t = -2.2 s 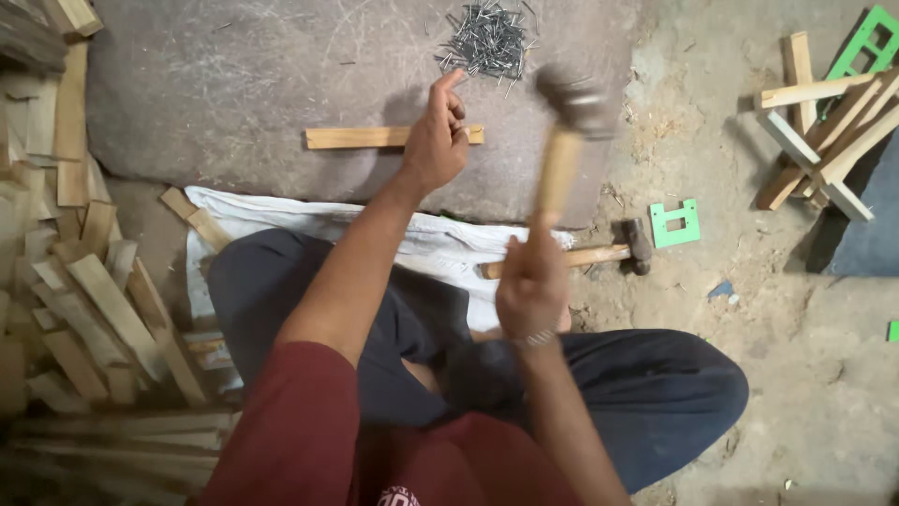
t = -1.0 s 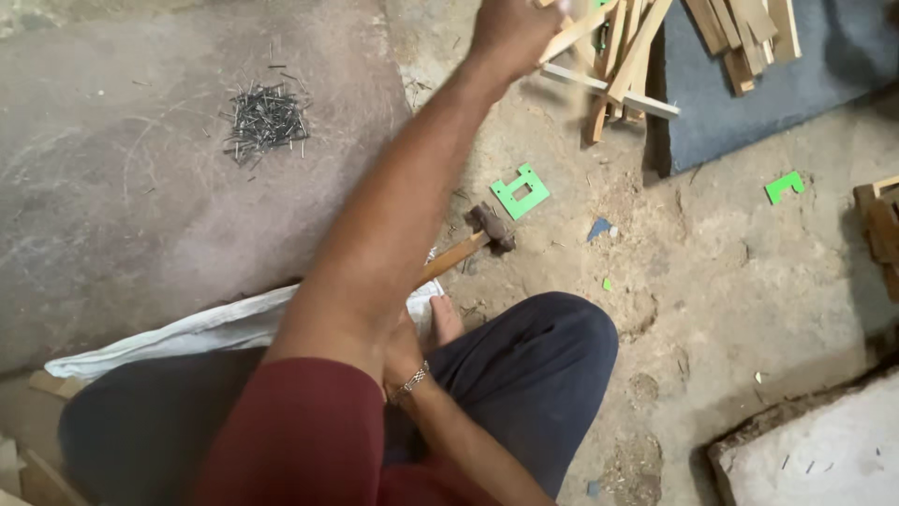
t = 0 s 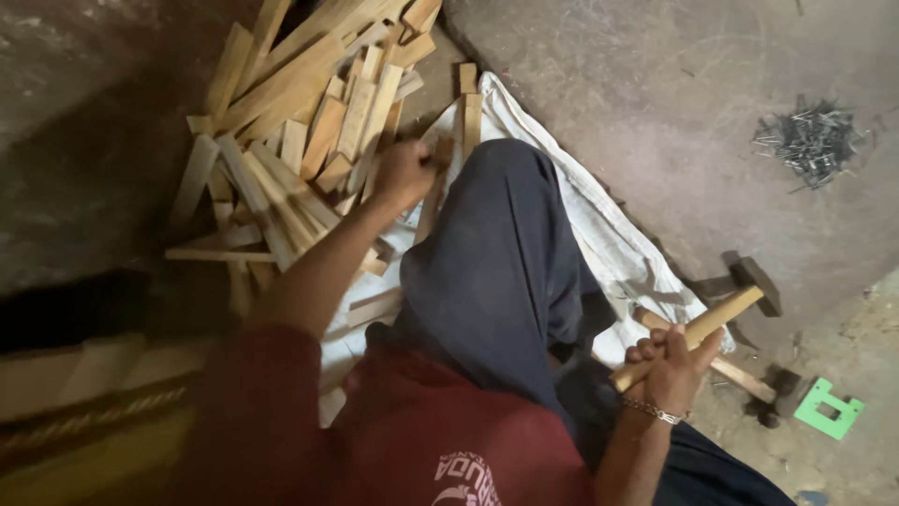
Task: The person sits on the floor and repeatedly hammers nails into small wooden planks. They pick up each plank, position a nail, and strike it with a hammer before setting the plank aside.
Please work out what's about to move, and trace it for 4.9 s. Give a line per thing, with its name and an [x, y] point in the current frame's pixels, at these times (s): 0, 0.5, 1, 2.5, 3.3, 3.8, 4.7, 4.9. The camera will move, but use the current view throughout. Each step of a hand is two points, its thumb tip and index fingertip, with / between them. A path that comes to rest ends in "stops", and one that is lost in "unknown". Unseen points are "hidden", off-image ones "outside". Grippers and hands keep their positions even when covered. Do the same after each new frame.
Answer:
cross-peen hammer with light wooden handle: [698, 330] [706, 325] [715, 353] [739, 351] [731, 358] [739, 357] [804, 317] outside
small two-tone wooden plank: hidden [438, 77] [753, 140] [712, 191] [722, 202] [715, 197] [705, 188] [705, 189]
left hand: [439, 161]/[431, 159] [446, 107]/[447, 110] [725, 168]/[756, 120] [754, 175]/[754, 174] [798, 250]/[805, 246] [790, 247]/[802, 244] [777, 249]/[833, 203] [778, 251]/[829, 195]
right hand: [679, 328]/[723, 324] [684, 327]/[728, 320] [689, 361]/[729, 360] [704, 359]/[747, 355] [710, 362]/[742, 357] [713, 359]/[744, 356] [741, 337]/[807, 322] [807, 359]/[898, 366]

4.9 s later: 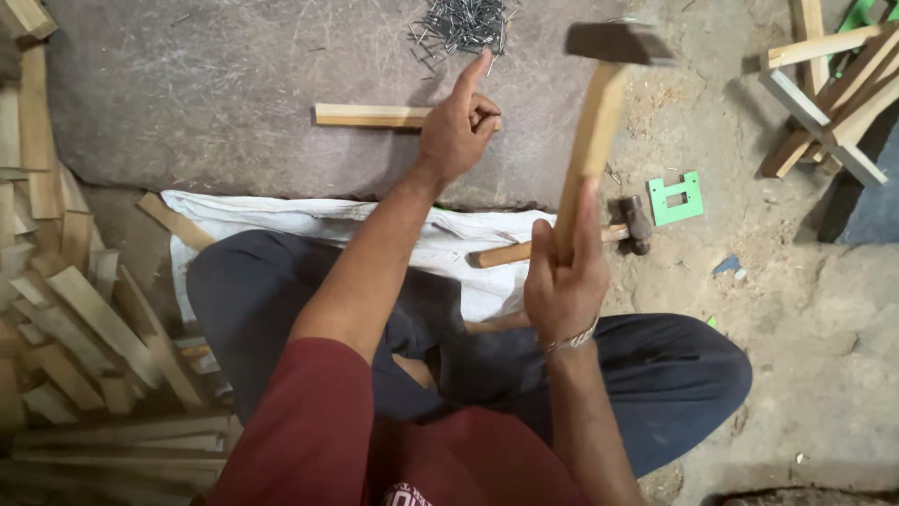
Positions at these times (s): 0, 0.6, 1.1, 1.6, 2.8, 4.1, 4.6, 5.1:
cross-peen hammer with light wooden handle: [590, 155] [560, 170] [544, 218] [535, 254] [520, 232] [539, 242] [563, 181] [587, 165]
small two-tone wooden plank: [406, 117] [409, 122] [401, 101] [395, 125] [431, 124] [423, 114] [415, 105] [409, 116]
left hand: [498, 124]/[484, 56] [480, 121]/[472, 54] [497, 111]/[500, 97] [348, 90]/[305, 71] [432, 72]/[437, 69] [502, 107]/[505, 99] [500, 115]/[504, 92] [500, 123]/[492, 61]
right hand: [541, 230]/[588, 193] [516, 226]/[544, 193] [513, 260]/[553, 222] [514, 275]/[553, 240] [493, 260]/[531, 217] [516, 259]/[550, 225] [524, 247]/[567, 209] [534, 241]/[582, 205]

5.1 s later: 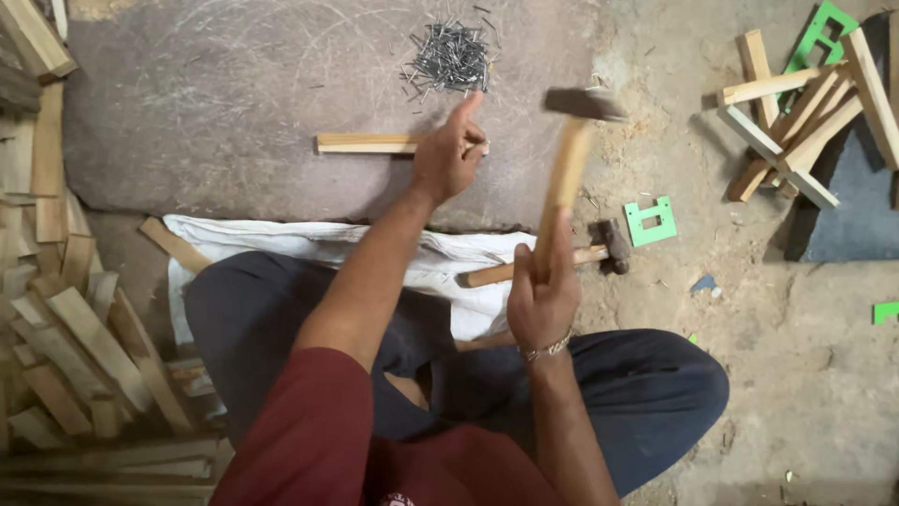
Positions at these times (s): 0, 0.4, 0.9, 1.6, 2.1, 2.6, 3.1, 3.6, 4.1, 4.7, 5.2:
cross-peen hammer with light wooden handle: [565, 183] [519, 210] [526, 289] [502, 283] [505, 265] [497, 270] [499, 263] [507, 272] [505, 269] [507, 263] [503, 259]
small two-tone wooden plank: [402, 143] [398, 143] [411, 152] [769, 109] stops
small golden wooden plank: hidden hidden hidden hidden hidden hidden hidden [228, 101] [395, 140] [384, 146] [403, 134]
left hand: [485, 148]/[476, 94] [461, 144]/[462, 96] [427, 156]/[432, 142] [576, 201]/[575, 141] [63, 252]/[38, 240] [96, 216]/[72, 207] [100, 250]/[69, 250] [53, 141]/[64, 92] [414, 94]/[389, 90] [407, 173]/[396, 136] [411, 109]/[400, 102]
right hand: [520, 254]/[562, 219] [490, 254]/[524, 216] [509, 291]/[537, 265] [481, 288]/[480, 281] [485, 270]/[477, 268] [472, 277]/[469, 286] [474, 275]/[474, 271] [496, 275]/[485, 273] [493, 270]/[480, 266] [500, 263]/[487, 256] [498, 257]/[488, 246]

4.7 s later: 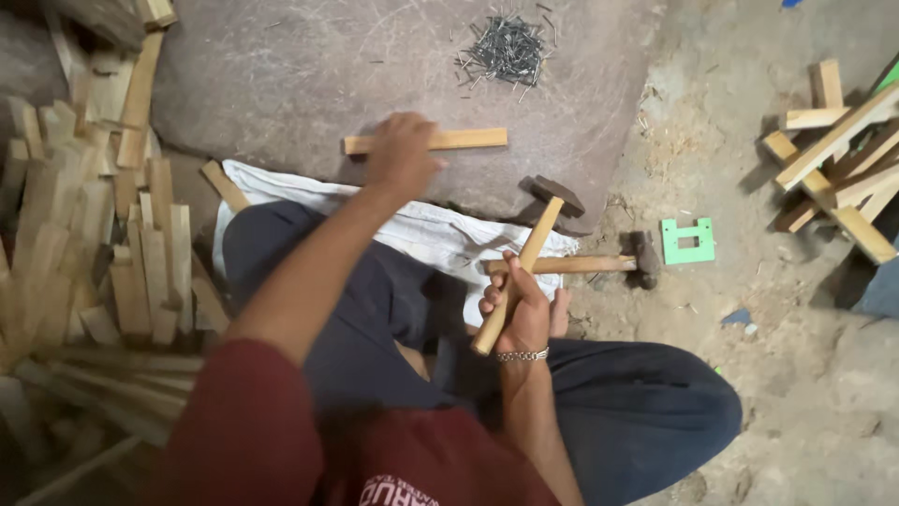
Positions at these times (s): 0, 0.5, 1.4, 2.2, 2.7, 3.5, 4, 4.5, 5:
cross-peen hammer with light wooden handle: [525, 264] [522, 259] [521, 265] [530, 270] [526, 272] [496, 281] [517, 260] [540, 259] [546, 253]
small golden wooden plank: [426, 141] [448, 130] stops
left hand: [442, 165]/[435, 129] [454, 106]/[445, 98] [467, 71]/[457, 58] [470, 72]/[457, 63] [445, 144]/[453, 144] outside [467, 212]/[465, 205] [483, 188]/[480, 182] [469, 141]/[472, 140]
right hand: [518, 262]/[507, 255] [516, 256]/[509, 245] [510, 254]/[506, 254] [502, 281]/[505, 282] [501, 276]/[504, 277] [488, 295]/[479, 299] [496, 255]/[489, 263] [524, 258]/[519, 257] [534, 228]/[532, 221]

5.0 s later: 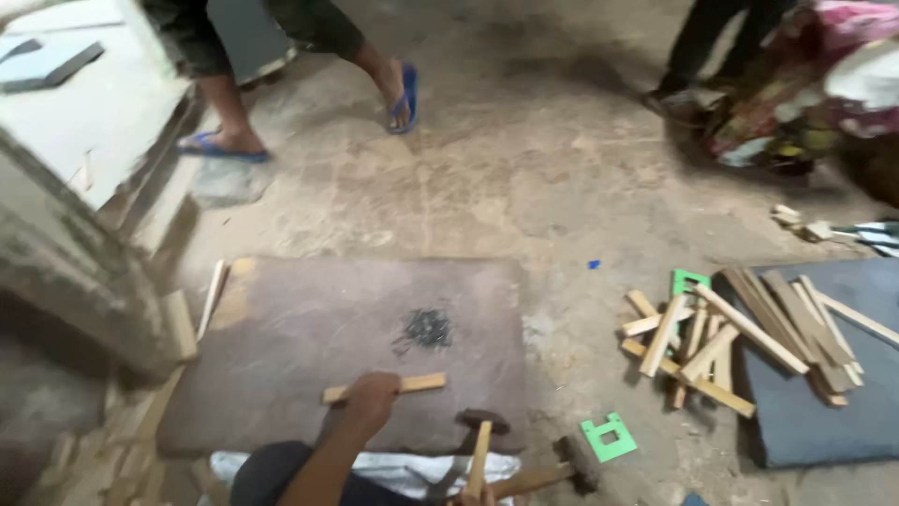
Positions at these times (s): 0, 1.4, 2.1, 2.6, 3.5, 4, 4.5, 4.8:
cross-peen hammer with light wooden handle: [478, 467] [441, 413] [457, 462] [439, 401] [441, 382] [450, 414] [468, 457] [467, 472]
small golden wooden plank: [385, 388] [371, 379] [365, 388] [368, 385] [363, 383] [367, 387] [388, 361] [378, 408]
left hand: [392, 387]/[395, 386] [401, 373]/[404, 367] [411, 371]/[415, 364] [419, 375]/[414, 353] [413, 377]/[398, 339] [412, 381]/[405, 348] [380, 358]/[365, 343] [341, 389]/[319, 378]
right hand: [459, 445]/[458, 441] [430, 437]/[453, 396] [446, 473]/[467, 446] [428, 445]/[443, 403] [432, 435]/[442, 402] [434, 455]/[452, 417] [455, 483]/[481, 443] [448, 486]/[480, 447]

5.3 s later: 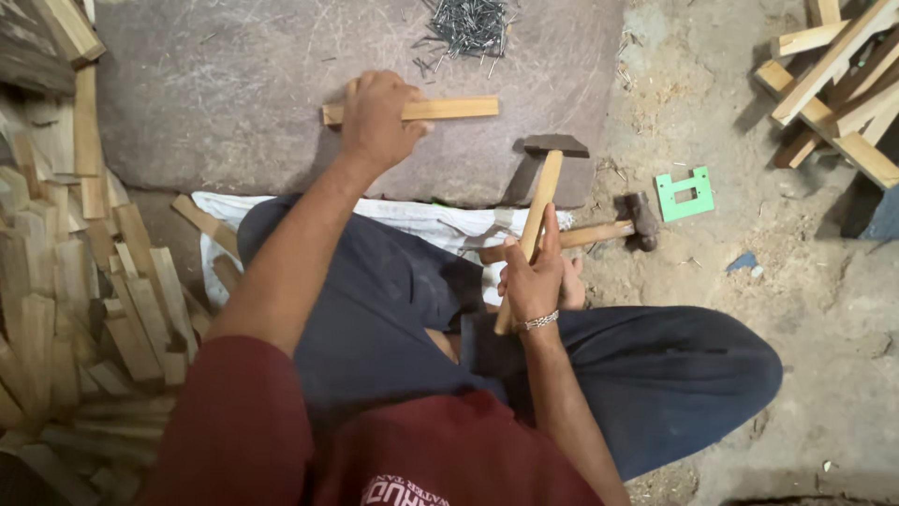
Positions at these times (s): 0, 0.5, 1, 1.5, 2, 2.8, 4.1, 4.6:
cross-peen hammer with light wooden handle: [534, 228] [532, 225] [505, 187] [531, 220] [527, 215] [552, 152] [500, 306] [513, 219]
small golden wooden plank: [412, 110] [411, 108] [390, 120] [393, 109] [389, 108] [391, 109] [879, 65] hidden
left hand: [420, 118]/[415, 100] [422, 60]/[413, 63] [447, 116]/[441, 98] [471, 96]/[471, 86] [474, 96]/[472, 87] [460, 102]/[447, 47] [839, 12]/outside [92, 181]/[85, 196]
right hand: [507, 241]/[552, 203] [507, 241]/[553, 201] [485, 219]/[516, 171] [507, 245]/[545, 201] [504, 237]/[539, 189] [505, 197]/[531, 167] [501, 245]/[525, 218] [500, 243]/[525, 213]

